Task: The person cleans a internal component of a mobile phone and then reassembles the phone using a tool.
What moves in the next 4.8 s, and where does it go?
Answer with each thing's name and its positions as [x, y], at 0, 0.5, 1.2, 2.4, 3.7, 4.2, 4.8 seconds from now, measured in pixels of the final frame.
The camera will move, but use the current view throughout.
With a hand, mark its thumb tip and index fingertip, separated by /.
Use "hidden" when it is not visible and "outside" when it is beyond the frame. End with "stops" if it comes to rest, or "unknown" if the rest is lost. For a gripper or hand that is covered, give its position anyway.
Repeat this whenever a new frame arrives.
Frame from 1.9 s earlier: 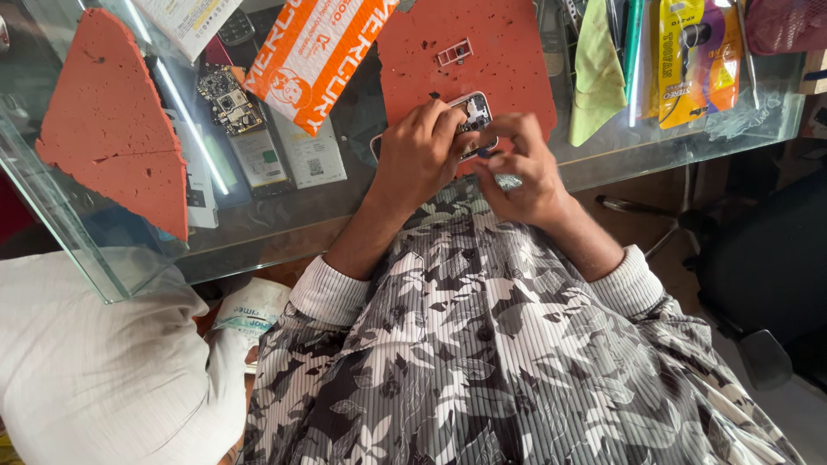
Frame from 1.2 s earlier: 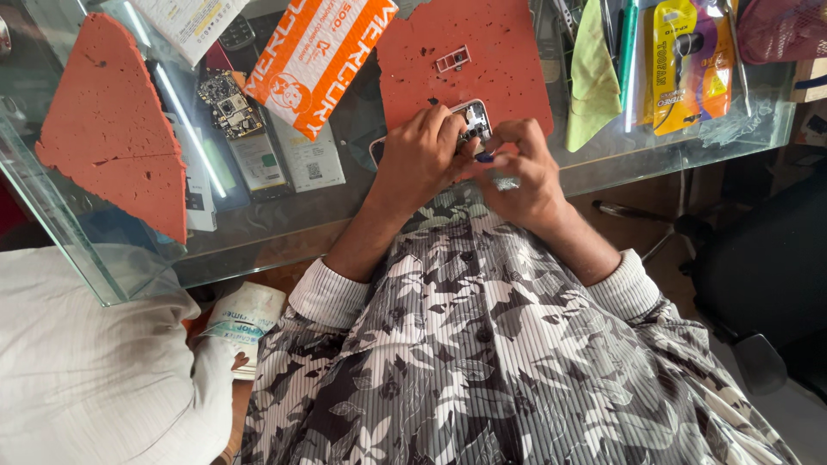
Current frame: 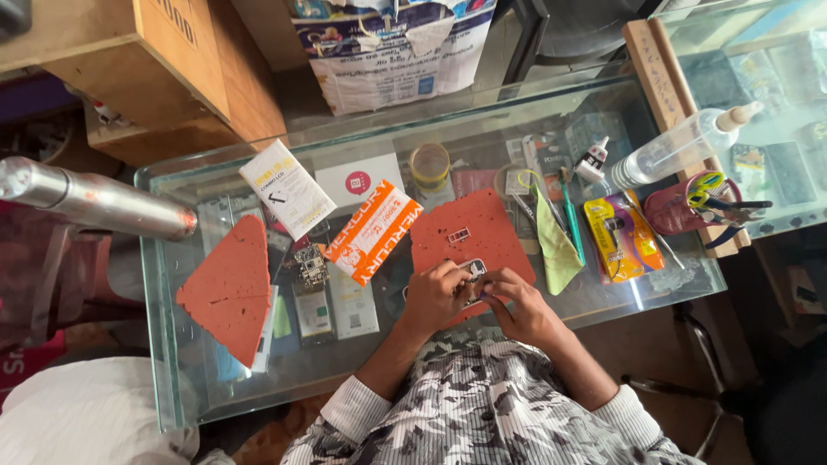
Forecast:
small blue screwdriver: [483, 296] [483, 298] [509, 267] [518, 249] hidden hidden [484, 237]
pink SIM tray: [457, 235] [457, 235] [457, 235] [457, 235] [450, 231] [455, 232] [462, 218]
black and silver board cover: [473, 273] [473, 273] [472, 274] [464, 276] [397, 243] stops
left hand: [472, 284]/[467, 278] [477, 279]/[468, 273] [475, 285]/[459, 276] [471, 292]/[458, 277] [457, 310]/[437, 262] [458, 310]/[435, 265] [455, 268]/[445, 252]
right hand: [483, 299]/[488, 283] [487, 305]/[486, 287] [510, 269]/[530, 252] [519, 263]/[518, 240] [460, 240]/[456, 228] [466, 230]/[463, 224] [479, 225]/[473, 213]

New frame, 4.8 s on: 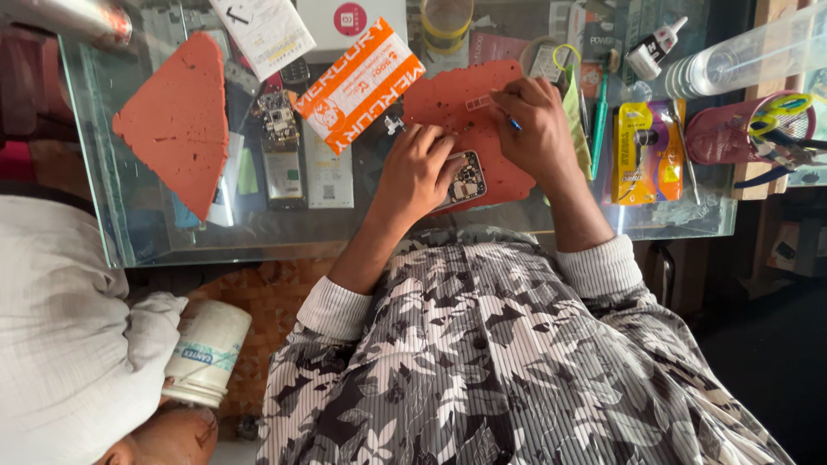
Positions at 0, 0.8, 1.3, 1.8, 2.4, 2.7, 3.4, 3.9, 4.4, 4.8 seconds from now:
light green cloth: [575, 123] [591, 109] [469, 124] [472, 126] [478, 132] [476, 127] [470, 116] [473, 116] [470, 119] [484, 109]
right hand: [499, 113]/[495, 96] [606, 121]/[616, 126] [480, 138]/[469, 125] [487, 144]/[470, 129] [479, 132]/[479, 121] [472, 131]/[473, 121] [472, 134]/[467, 121] [478, 115]/[475, 107] [476, 133]/[468, 123] [488, 111]/[488, 104]

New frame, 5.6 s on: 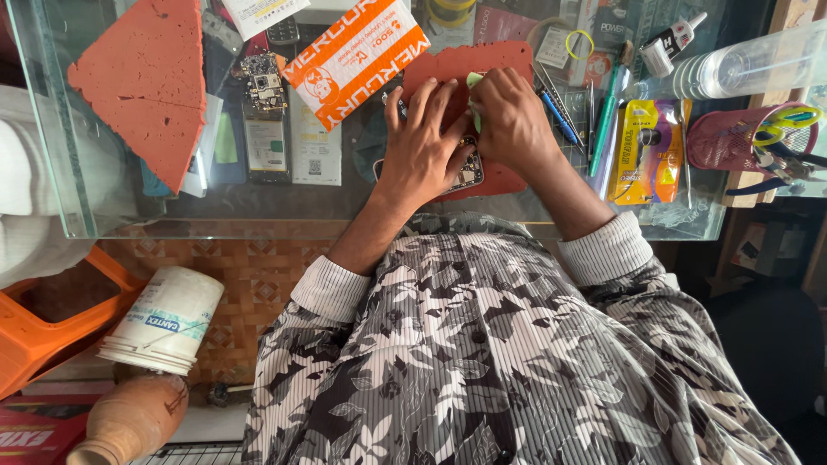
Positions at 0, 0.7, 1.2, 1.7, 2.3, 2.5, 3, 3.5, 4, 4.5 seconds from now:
light green cloth: [476, 96] [472, 96] [478, 98] [488, 99] [524, 112] [562, 119] [576, 98] [579, 115] stops
tiny black phone component: hidden hidden hidden hidden [466, 112] [467, 109] [472, 120] [477, 133] [484, 148] [536, 217]
left hand: [469, 148]/[465, 118] [468, 147]/[463, 120] [469, 147]/[464, 116] [469, 140]/[463, 113] [465, 137]/[464, 114] [461, 121]/[458, 107] [464, 112]/[461, 106] [454, 121]/[461, 120] [476, 154]/[469, 152] [461, 192]/[441, 141]
right hand: [481, 106]/[479, 96] [477, 113]/[475, 97] [484, 109]/[481, 101] [488, 110]/[486, 105] [525, 109]/[525, 99] [569, 104]/[573, 94] [541, 131]/[542, 118] [530, 135]/[529, 127] [495, 150]/[499, 143] [516, 221]/[533, 231]

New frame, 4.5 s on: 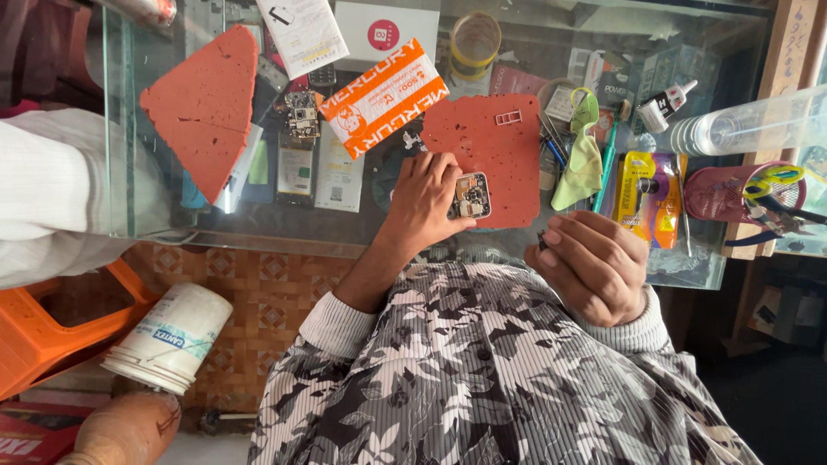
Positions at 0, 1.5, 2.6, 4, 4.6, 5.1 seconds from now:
opened pink-edged smartphone: [443, 200] [487, 243] [491, 250] [489, 242] [499, 237] [498, 236]
tiny black phone component: [543, 242] [512, 205] hidden hidden hidden hidden
left hand: [473, 225]/[457, 177] [491, 217]/[497, 185] [494, 228]/[489, 212] [486, 214]/[490, 204] [502, 227]/[498, 208] [500, 225]/[496, 207]
right hand: [524, 245]/[540, 252] [514, 213]/[522, 199] [509, 234]/[516, 209] [505, 215]/[514, 210] [514, 221]/[515, 211] [510, 223]/[513, 213]

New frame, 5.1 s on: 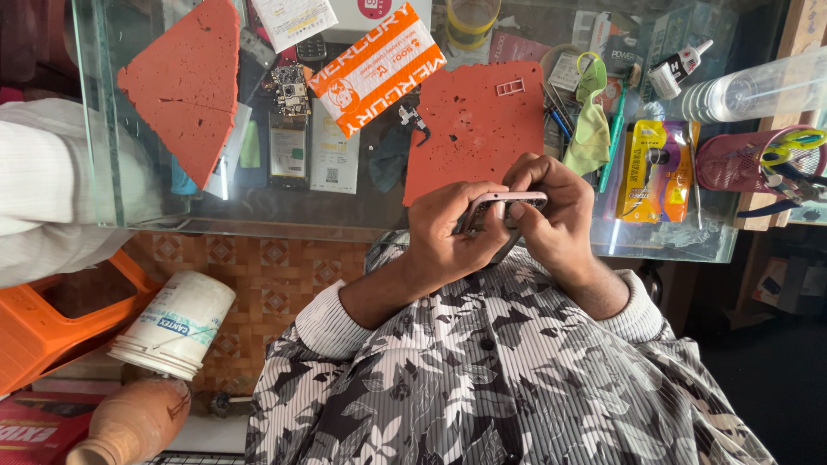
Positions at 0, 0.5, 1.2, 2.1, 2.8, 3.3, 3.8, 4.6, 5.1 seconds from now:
opened pink-edged smartphone: [500, 220] [501, 221] [495, 222] [422, 226] [471, 214] [485, 234] [488, 233] [506, 233] [508, 233]
left hand: [502, 208]/[498, 188] [501, 211]/[499, 189] [490, 197]/[493, 182] [435, 174]/[467, 187] [466, 161]/[464, 150] [485, 198]/[491, 167] [496, 199]/[504, 162] [505, 219]/[516, 213] [506, 228]/[522, 215]
right hand: [513, 205]/[517, 194] [516, 206]/[518, 193] [512, 200]/[512, 188] [541, 186]/[535, 154] [540, 194]/[542, 164] [514, 198]/[520, 186] [512, 193]/[517, 180] [521, 200]/[522, 183] [523, 206]/[521, 194]

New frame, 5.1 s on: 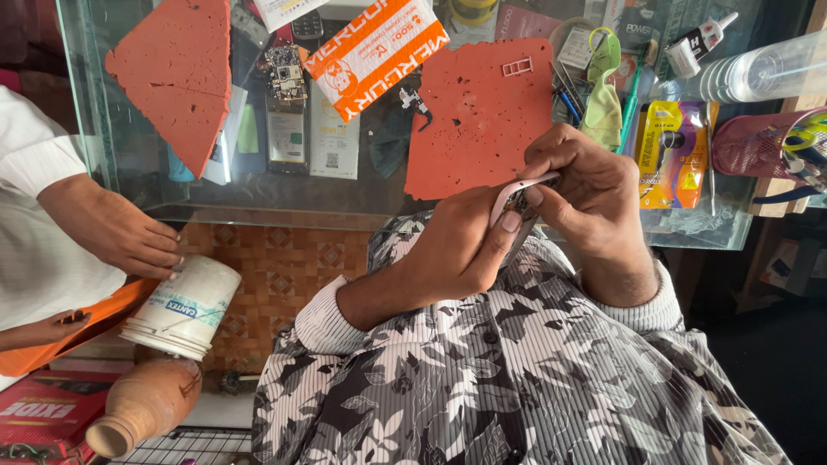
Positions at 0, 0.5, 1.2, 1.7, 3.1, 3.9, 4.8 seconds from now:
opened pink-edged smartphone: [516, 220] [513, 215] [490, 158] [503, 131] [433, 193] [438, 184] [458, 170]
left hand: [514, 214]/[530, 201] [510, 204]/[532, 184] [466, 190]/[475, 166] [437, 196]/[433, 179] [409, 160]/[462, 157] [450, 166]/[438, 148] [430, 130]/[401, 106]
right hand: [531, 191]/[529, 178] [530, 186]/[529, 169] [532, 110]/[524, 106] [547, 90]/[544, 77] [440, 133]/[435, 129] [564, 113]/[575, 99] [543, 127]/[575, 95]

